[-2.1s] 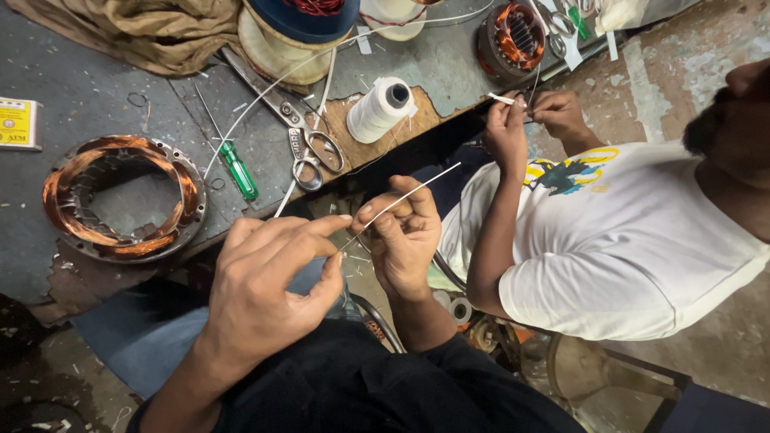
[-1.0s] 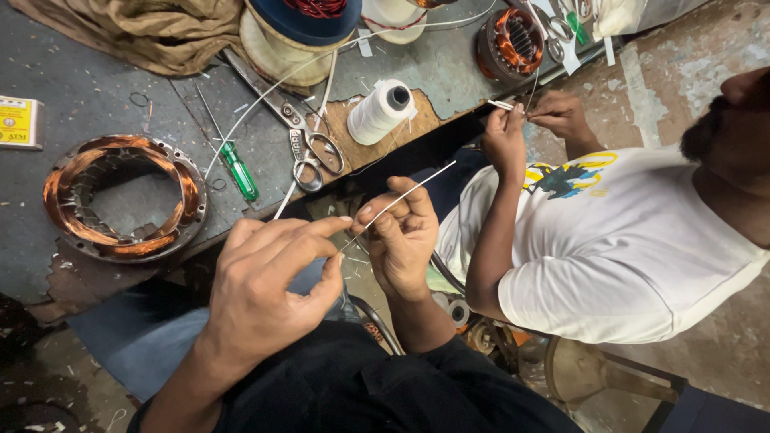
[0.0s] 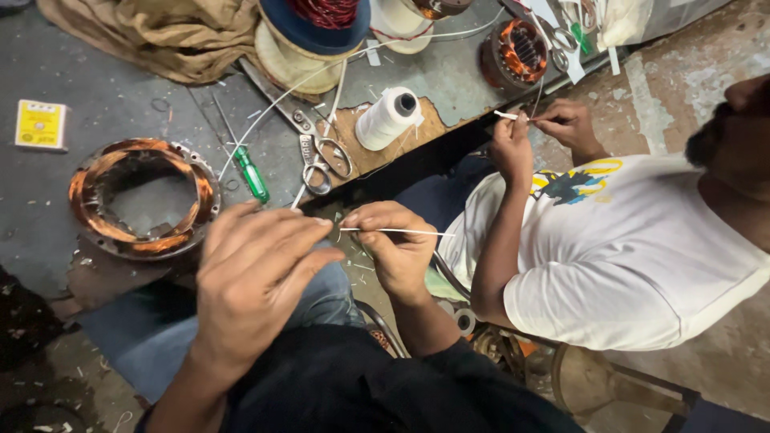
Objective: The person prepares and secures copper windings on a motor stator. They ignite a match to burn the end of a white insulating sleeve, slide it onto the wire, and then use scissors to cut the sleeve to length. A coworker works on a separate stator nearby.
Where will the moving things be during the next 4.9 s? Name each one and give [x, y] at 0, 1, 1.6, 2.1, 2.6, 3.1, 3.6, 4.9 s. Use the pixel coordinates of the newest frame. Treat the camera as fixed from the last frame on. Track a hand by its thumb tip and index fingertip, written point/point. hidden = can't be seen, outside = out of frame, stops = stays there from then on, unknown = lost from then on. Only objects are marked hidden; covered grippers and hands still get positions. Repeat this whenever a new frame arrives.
short thin white sleeve: [399, 231] [507, 178] [419, 214] [421, 218] [421, 234] [419, 231] [398, 223] [341, 199]
left hand: [333, 252]/[320, 228] [323, 246]/[317, 233] [356, 261]/[350, 251] [352, 264]/[347, 260] [358, 268]/[341, 232] [332, 263]/[319, 234] [314, 246]/[307, 227] [278, 209]/[268, 194]
right hand: [363, 237]/[367, 226] [463, 196]/[478, 191] [386, 236]/[399, 209] [389, 244]/[402, 214] [381, 253]/[400, 228] [371, 248]/[392, 232] [352, 236]/[371, 224] [298, 212]/[306, 200]

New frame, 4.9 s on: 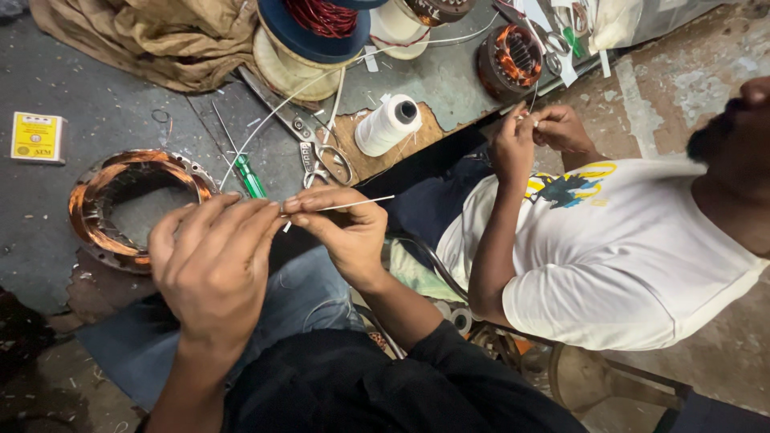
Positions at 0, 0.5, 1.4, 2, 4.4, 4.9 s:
short thin white sleeve: [342, 206] [313, 229] [228, 215] [206, 236] [246, 210] [246, 210]
blue spool of red wire: [318, 19] [318, 19] [318, 19] [318, 19] outside hidden
left hand: [279, 218]/[269, 202] [270, 229]/[262, 212] [263, 263]/[255, 248] [195, 274]/[181, 271] [76, 60]/outside unknown
right hand: [298, 219]/[306, 207] [363, 234]/[361, 229] [317, 347]/[320, 337] [272, 361]/[262, 352] outside unknown

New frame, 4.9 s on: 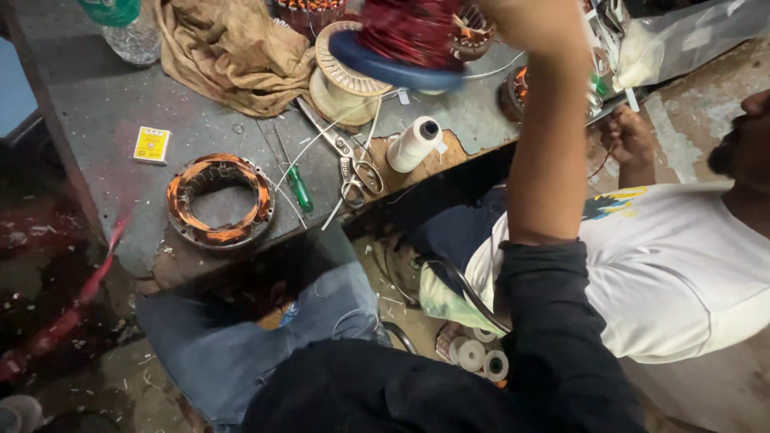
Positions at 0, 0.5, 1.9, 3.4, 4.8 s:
red and black twisted wire: hidden [370, 293] [187, 247] [293, 327] [302, 281]

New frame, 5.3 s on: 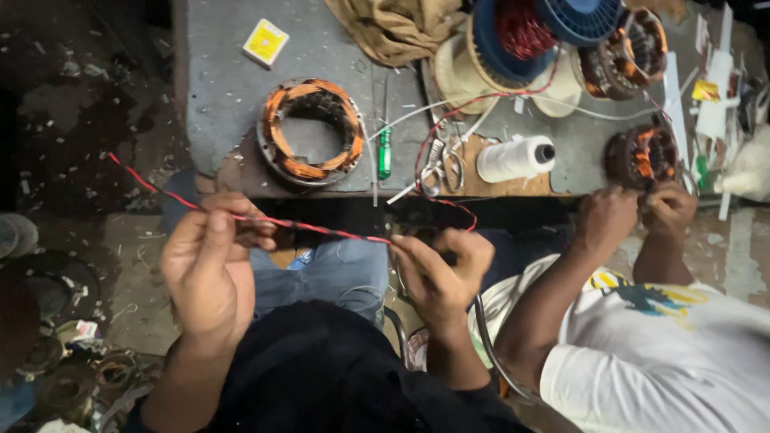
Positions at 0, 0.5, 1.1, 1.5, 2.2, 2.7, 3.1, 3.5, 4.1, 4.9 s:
red and black twisted wire: [315, 229] [462, 299] [414, 242] [414, 242] [415, 197] [299, 194] [266, 166] [266, 161] [256, 150] [219, 125]
large steel scissors: [434, 135] [434, 135] [434, 135] [434, 135] [434, 135] [444, 129] [433, 210] [440, 165] [431, 174] [389, 102]
long thin white sleeve: [511, 95] [511, 95] [511, 95] [511, 95] [511, 95] [511, 95] [531, 125] [514, 132] [508, 136] [493, 118]
left hand: [220, 219]/[240, 214] [441, 255]/[449, 263] [431, 193]/[459, 194] [427, 181]/[449, 184] [405, 199]/[423, 201] [282, 209]/[300, 202] [245, 178]/[261, 171] [244, 172]/[259, 163] [236, 161]/[253, 153] [202, 137]/[226, 133]
right hand: [396, 250]/[411, 240] [487, 418]/[520, 425] [399, 323]/[406, 325] [389, 331]/[404, 326] [430, 284]/[432, 272] [433, 179]/[455, 131] [418, 253]/[412, 206] [435, 214]/[405, 159] [439, 226]/[390, 163] [469, 106]/[365, 108]

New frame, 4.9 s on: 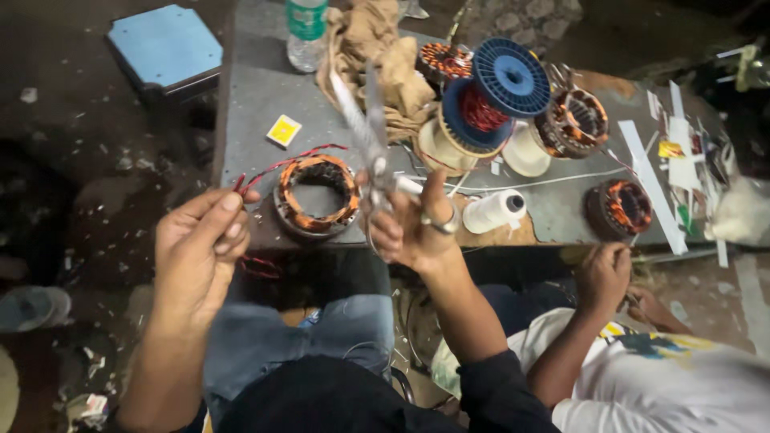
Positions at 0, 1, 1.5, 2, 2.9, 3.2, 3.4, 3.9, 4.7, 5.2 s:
red and black twisted wire: [244, 192] [151, 238] [157, 287] [197, 291] [268, 298] [250, 311] [228, 334] [373, 147] [376, 179] [376, 179]
large steel scissors: [377, 166] [291, 235] [275, 286] [222, 324] [277, 300] [315, 305] [322, 328] [486, 218] [462, 223] [450, 321]
long thick white sleeve: [457, 184] [457, 184] [457, 184] [457, 184] [457, 184] [457, 184] [457, 184] [457, 184] [441, 221] [432, 234]
left hand: [230, 202]/[249, 199] [64, 218]/[83, 195] [67, 271]/[77, 255] [262, 293]/[276, 282] [267, 294]/[286, 282] [230, 300]/[255, 302] [167, 308]/[221, 330] [175, 235]/[157, 255] [382, 269]/[385, 258] [346, 270]/[343, 265]
right hand: [446, 168]/[362, 175] [294, 259]/[306, 216] [304, 285]/[303, 270] [280, 308]/[263, 281] [293, 358]/[281, 319] [294, 344]/[308, 299] [294, 371]/[306, 322] [421, 214]/[456, 196] [425, 252]/[447, 226] [411, 362]/[438, 316]

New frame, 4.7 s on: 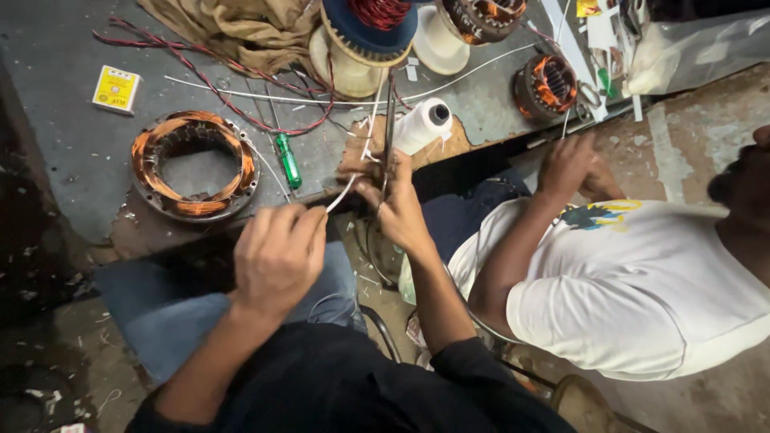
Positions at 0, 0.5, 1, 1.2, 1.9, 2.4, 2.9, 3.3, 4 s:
large steel scissors: [389, 150] [406, 264] [331, 257] [330, 257] [325, 265] [334, 267] [423, 246] [435, 171] [412, 187]
long thick white sleeve: [362, 156] [357, 176] [363, 176] [364, 169] [362, 170] [363, 163] [364, 147] [394, 134] [384, 145]
short thick white sleeve piece: hidden hidden hidden hidden hidden hidden [280, 244] [282, 210] [321, 203]
left hand: [315, 224]/[315, 212] [275, 238]/[270, 232] [280, 244]/[274, 240] [280, 244]/[272, 240] [299, 255]/[299, 243] [304, 255]/[305, 248] [310, 251]/[313, 242] [308, 214]/[317, 199] [334, 209]/[334, 196]
right hand: [361, 187]/[376, 154] [375, 302]/[390, 249] [335, 325]/[322, 254] [326, 318]/[319, 258] [333, 333]/[310, 275] [363, 330]/[313, 271] [369, 271]/[386, 222] [388, 187]/[422, 157] [359, 203]/[391, 172]

